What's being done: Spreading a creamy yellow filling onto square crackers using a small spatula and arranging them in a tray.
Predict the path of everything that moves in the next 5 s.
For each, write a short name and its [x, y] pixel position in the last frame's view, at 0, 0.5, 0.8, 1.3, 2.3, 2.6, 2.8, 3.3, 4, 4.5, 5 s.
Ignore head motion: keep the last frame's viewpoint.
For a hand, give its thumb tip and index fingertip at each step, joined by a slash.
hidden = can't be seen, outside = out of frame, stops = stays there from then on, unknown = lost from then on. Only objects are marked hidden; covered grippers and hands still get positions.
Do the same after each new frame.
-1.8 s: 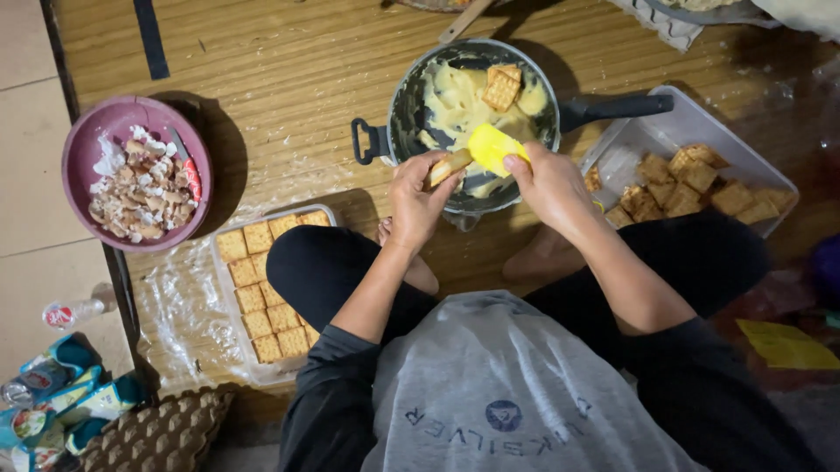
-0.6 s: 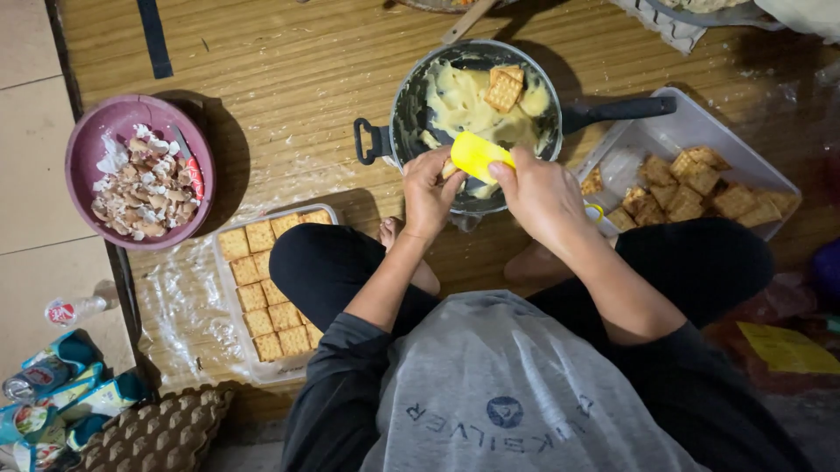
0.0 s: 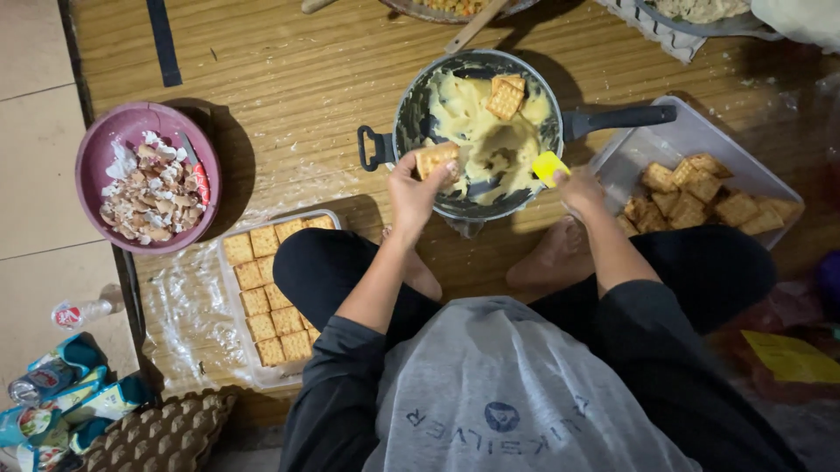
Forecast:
small yellow spatula: [553, 170] [510, 149] [486, 157] [489, 155] [515, 148] [467, 162] [501, 148] [564, 175] [478, 161] [527, 152] [576, 176]
filled cracker sandwich: [437, 161] [455, 165] [448, 166] [452, 166] [446, 163] [436, 171] [448, 170] [438, 170] [446, 171] [455, 165] [446, 166]
right hand: [564, 173]/[572, 183] [519, 157]/[535, 164] [498, 164]/[513, 173] [500, 163]/[517, 173] [519, 154]/[543, 167] [479, 167]/[502, 176] [510, 156]/[528, 161] [576, 177]/[585, 186] [492, 170]/[509, 176] [532, 158]/[549, 165] [584, 173]/[598, 185]

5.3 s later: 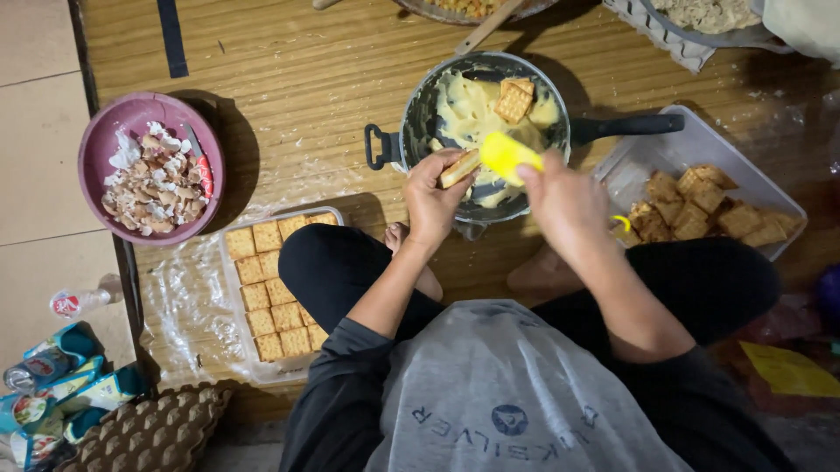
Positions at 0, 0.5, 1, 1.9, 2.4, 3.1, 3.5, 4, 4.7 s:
small yellow spatula: [512, 159] [505, 157] [560, 168] [503, 167] [559, 164] [483, 165] [527, 151] [534, 150] [555, 154]
filled cracker sandwich: [461, 168] [457, 174] [440, 171] [464, 175] [459, 175] [450, 176] [453, 169] [459, 179] [429, 172]
left hand: [480, 174]/[465, 159] [476, 175]/[462, 166] [455, 172]/[431, 160] [480, 181]/[470, 161] [481, 182]/[460, 159] [472, 179]/[453, 160] [461, 176]/[448, 160] [469, 187]/[454, 169] [408, 165]/[427, 165]
right hand: [521, 169]/[547, 176] [517, 165]/[539, 174] [571, 174]/[578, 186] [516, 177]/[531, 184] [569, 167]/[574, 178] [495, 176]/[512, 185] [537, 163]/[554, 170] [544, 158]/[557, 164] [557, 167]/[557, 182]

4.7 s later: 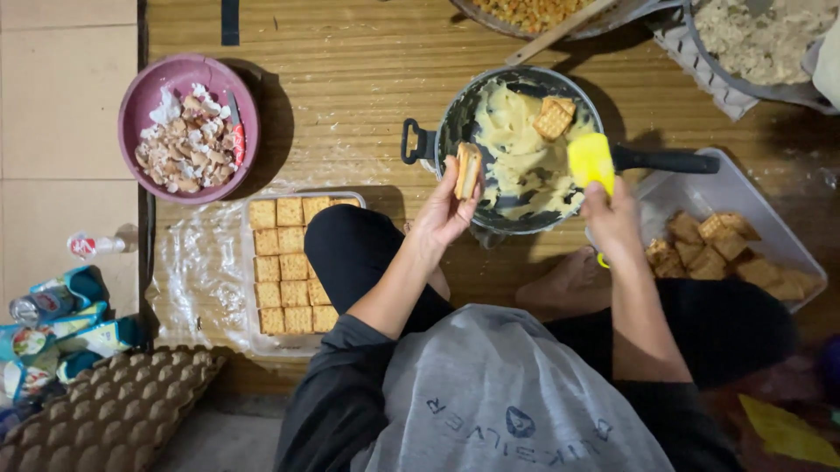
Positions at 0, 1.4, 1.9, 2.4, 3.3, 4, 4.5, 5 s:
small yellow spatula: [593, 170] [472, 189] [491, 161] [464, 189] [471, 181] [504, 168] [502, 168] [498, 172]
filled cracker sandwich: [467, 170] [402, 160] [428, 161] [422, 177] [424, 188] [443, 185] stops
left hand: [449, 161]/[467, 163] [394, 165]/[396, 164] [445, 174]/[421, 157] [444, 179]/[428, 162] [448, 182]/[437, 166] [454, 189]/[444, 174] [457, 187]/[441, 168] [456, 182]/[441, 168]
right hand: [594, 184]/[591, 199] [476, 192]/[476, 203] [503, 182]/[507, 187] [484, 202]/[479, 189] [478, 194]/[502, 188] [506, 180]/[531, 190] [504, 179]/[527, 192] [501, 185]/[525, 197]

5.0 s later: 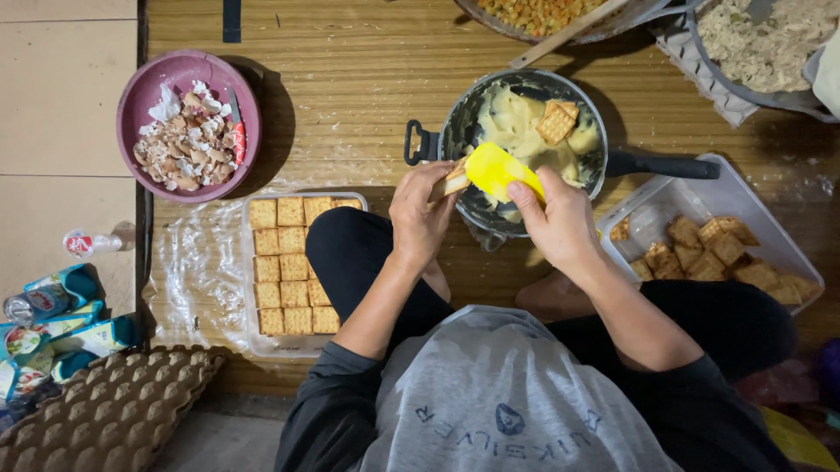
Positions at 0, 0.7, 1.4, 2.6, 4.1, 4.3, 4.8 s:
small yellow spatula: [505, 174] [552, 155] [540, 187] [525, 224] [570, 180] [569, 186] [527, 216]
filled cracker sandwich: [454, 180] [307, 185] [252, 252] [272, 235] stops
square cracker: [555, 123] [555, 123] [555, 123] [553, 126] [440, 144] stops
left hand: [463, 183]/[449, 169] [323, 198]/[305, 180] [252, 260]/[258, 262] [541, 127]/[536, 117] [427, 138]/[424, 143] stops
right hand: [508, 187]/[530, 200] [561, 172]/[569, 182] [547, 193]/[561, 221] [536, 239]/[544, 240] [589, 175]/[590, 182] [580, 188]/[590, 194] [519, 204]/[532, 220]

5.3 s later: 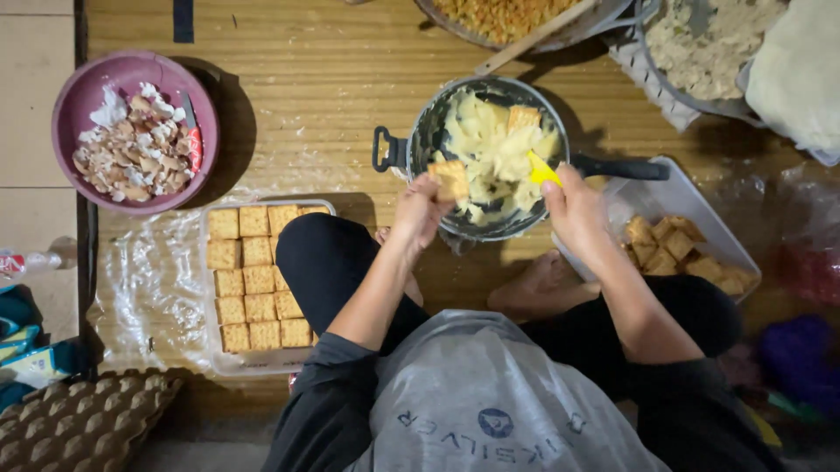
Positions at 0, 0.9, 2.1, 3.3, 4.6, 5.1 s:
small yellow spatula: [545, 172] [515, 197] [506, 194] [499, 216] [491, 174] [491, 185]
square cracker: [449, 181] [473, 191] [443, 155] [392, 156] [448, 171] [451, 173]
left hand: [434, 179]/[441, 169] [453, 185]/[463, 181] [425, 165]/[434, 156] [372, 164]/[379, 155] [432, 169]/[440, 159] [433, 166]/[445, 157]
right hand: [546, 188]/[553, 190] [537, 205]/[536, 195] [530, 213]/[530, 190] [512, 214]/[520, 221] [522, 178]/[519, 167] [526, 165]/[527, 161]

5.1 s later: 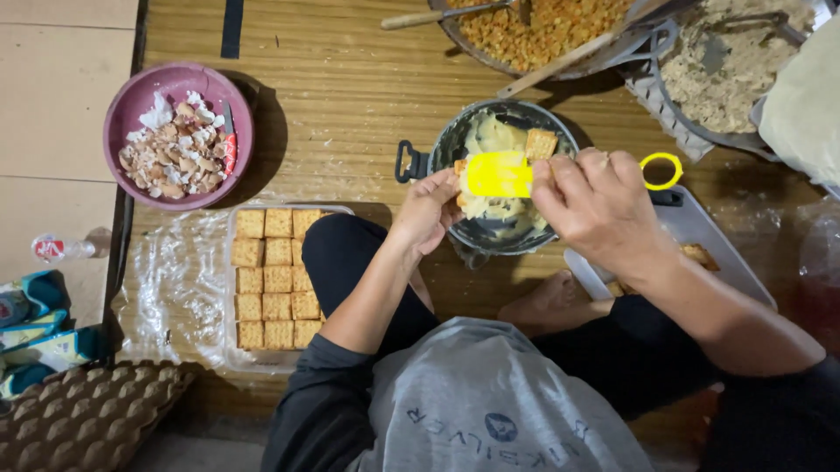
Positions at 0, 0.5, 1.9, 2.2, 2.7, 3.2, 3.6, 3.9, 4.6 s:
small yellow spatula: [509, 176] [506, 185] [512, 186] [502, 223] stops
square cracker: [469, 185] [461, 165] [459, 162] [436, 171] [436, 170] [436, 175] [440, 179] [439, 178] [490, 209]
square cracker: [541, 144] [541, 144] [541, 144] [541, 144] [535, 147] [537, 152] [531, 150] [544, 150] [487, 176]
left hand: [452, 178]/[463, 170] [442, 173]/[454, 160] [435, 167]/[445, 151] [408, 175]/[420, 162] [406, 174]/[419, 157] [398, 177]/[415, 166] [400, 180]/[417, 173] [400, 177]/[417, 171] [484, 199]/[471, 185]
right hand: [541, 166]/[542, 163] [547, 187]/[555, 169] [515, 213]/[511, 212] [531, 194]/[531, 197] [540, 148]/[539, 152] [537, 152]/[550, 153] [542, 153]/[553, 157] [556, 164]/[568, 156] [508, 197]/[518, 191]

